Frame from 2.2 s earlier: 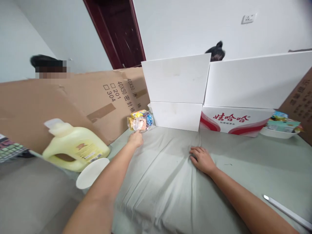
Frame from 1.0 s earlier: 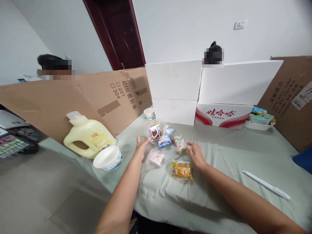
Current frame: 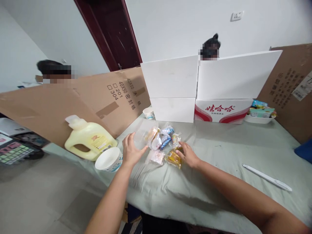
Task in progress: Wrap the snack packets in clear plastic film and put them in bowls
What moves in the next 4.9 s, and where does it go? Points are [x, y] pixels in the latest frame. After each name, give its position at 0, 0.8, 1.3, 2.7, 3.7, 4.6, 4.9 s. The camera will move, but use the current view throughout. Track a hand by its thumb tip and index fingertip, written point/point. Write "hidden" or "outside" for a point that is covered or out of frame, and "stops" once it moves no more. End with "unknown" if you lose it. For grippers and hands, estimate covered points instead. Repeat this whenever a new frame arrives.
clear plastic bowl: [146, 136] [213, 144] [209, 129] stops
white paper bowl with teal print: [109, 160] [109, 160] [109, 160] [109, 160] [113, 158] [238, 134] [237, 134]
golden yellow snack packet: [175, 157] [176, 157] [180, 162] [216, 169] [218, 167] stops
clear plastic film sheet: [175, 158] [176, 159] [180, 163] [220, 171] [212, 166] [213, 168] [220, 168]
left hand: [146, 144]/[135, 132] [201, 148]/[197, 143] [177, 165]/[179, 155] [211, 172]/[212, 166] [121, 164]/[116, 162] [234, 141]/[239, 136] [215, 172]/[217, 173]
right hand: [175, 151]/[177, 142] [226, 145]/[225, 142] [216, 159]/[213, 157] [226, 178]/[225, 162] [243, 166]/[239, 162] [230, 173]/[232, 165] [239, 177]/[235, 177]

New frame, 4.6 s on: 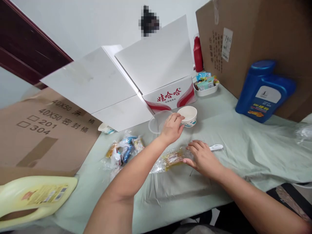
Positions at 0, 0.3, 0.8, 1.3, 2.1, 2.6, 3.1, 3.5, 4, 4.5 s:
golden yellow snack packet: [175, 159] [175, 158] [175, 156] [161, 131] [161, 122] stops
clear plastic film sheet: [170, 161] [175, 159] [175, 176] [173, 164] [174, 167] [175, 159] [172, 167] [173, 162] [175, 164] [178, 164]
left hand: [182, 126]/[185, 120] [169, 167]/[172, 166] [169, 171]/[175, 165] [156, 134]/[155, 127] [153, 192]/[153, 194] [155, 159]/[154, 156] [155, 167]/[152, 166] [152, 161]/[151, 159] [163, 171]/[164, 163] [168, 178]/[170, 161]
right hand: [182, 160]/[185, 151] [188, 162]/[185, 164] [185, 177]/[189, 178] [191, 180]/[189, 176] [199, 187]/[190, 190] [193, 148]/[194, 143] [190, 159]/[188, 151] [194, 155]/[189, 153] [193, 158]/[190, 152] [191, 157]/[189, 150]

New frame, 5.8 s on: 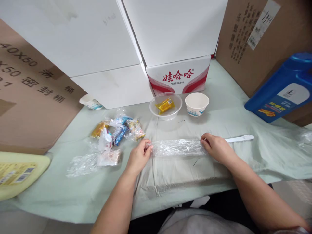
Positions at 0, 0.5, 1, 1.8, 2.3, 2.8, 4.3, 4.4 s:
clear plastic film sheet: [176, 148] [177, 148] [180, 150] [172, 157] [174, 158] [176, 155] [184, 152] [191, 122]
left hand: [151, 146]/[151, 144] [175, 167]/[175, 147] [174, 162]/[177, 152] [168, 152]/[161, 142] [167, 153]/[169, 145] [172, 159]/[178, 153] [171, 158]/[173, 159] [172, 161]/[174, 159]
right hand: [203, 141]/[202, 142] [184, 174]/[178, 150] [203, 146]/[196, 142] [185, 165]/[176, 150] [184, 167]/[178, 163] [184, 170]/[179, 170] [192, 150]/[185, 153] [199, 126]/[191, 126]

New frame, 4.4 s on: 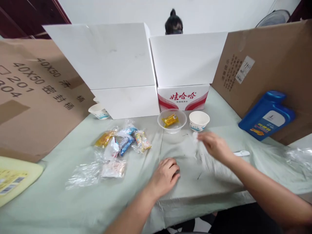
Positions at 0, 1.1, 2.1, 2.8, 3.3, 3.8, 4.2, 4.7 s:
bunch of yellow snack sticks: [142, 141] [141, 142] [164, 151] [180, 167] [181, 165] [175, 167] [174, 165] [172, 167]
clear plastic film sheet: [142, 140] [142, 141] [166, 151] [181, 163] [182, 163] [175, 165] [173, 161] [172, 165]
white utility knife: [241, 153] [241, 153] [241, 153] [241, 153] [209, 157] [189, 163] [222, 155] [228, 163]
left hand: [177, 174]/[179, 171] [174, 167]/[177, 167] [169, 157]/[157, 144] [176, 170]/[182, 162] [177, 168]/[179, 163] [166, 161]/[166, 151] [137, 156]/[134, 154] [158, 157]/[162, 156]
right hand: [203, 139]/[195, 139] [140, 144]/[137, 138] [173, 154]/[170, 155] [204, 146]/[201, 144] [210, 158]/[206, 155] [199, 165]/[190, 160] [219, 154]/[216, 150] [186, 157]/[185, 159]

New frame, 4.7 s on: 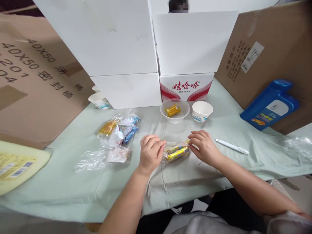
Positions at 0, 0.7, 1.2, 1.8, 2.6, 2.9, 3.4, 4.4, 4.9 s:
bunch of yellow snack sticks: [176, 153] [187, 157] [184, 162] [206, 125] [175, 114] stops
clear plastic film sheet: [176, 151] [182, 152] [177, 161] [186, 155] [182, 156] [186, 150] [186, 155] [182, 147] [184, 148]
left hand: [162, 144]/[166, 143] [160, 150]/[164, 148] [176, 173]/[176, 144] [177, 177]/[177, 147] [172, 165]/[171, 146] [180, 172]/[184, 154] [169, 151]/[167, 154] [158, 145]/[160, 146] [160, 146]/[161, 143]
right hand: [189, 145]/[188, 146] [201, 129]/[198, 127] [186, 168]/[177, 150] [209, 130]/[204, 120] [201, 169]/[197, 162] [213, 153]/[207, 154] [207, 168]/[200, 154] [202, 140]/[200, 139] [201, 134]/[202, 131]

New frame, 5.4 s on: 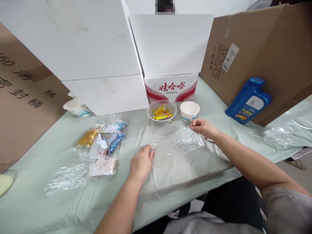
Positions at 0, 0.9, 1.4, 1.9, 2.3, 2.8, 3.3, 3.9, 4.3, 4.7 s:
clear plastic film sheet: [177, 143] [176, 151] [176, 153] [177, 150] [171, 150] [170, 150] [178, 144] stops
left hand: [151, 152]/[151, 148] [152, 152]/[150, 147] [154, 152]/[151, 147] [154, 153]/[150, 147] [146, 149]/[147, 149] [139, 144]/[138, 143] [140, 149]/[140, 144] [156, 153]/[151, 140] [156, 152]/[155, 141] [152, 153]/[155, 147]
right hand: [191, 127]/[195, 125] [191, 133]/[191, 136] [187, 145]/[191, 141] [202, 123]/[207, 122] [190, 154]/[188, 146] [196, 155]/[194, 143] [203, 157]/[199, 152] stops

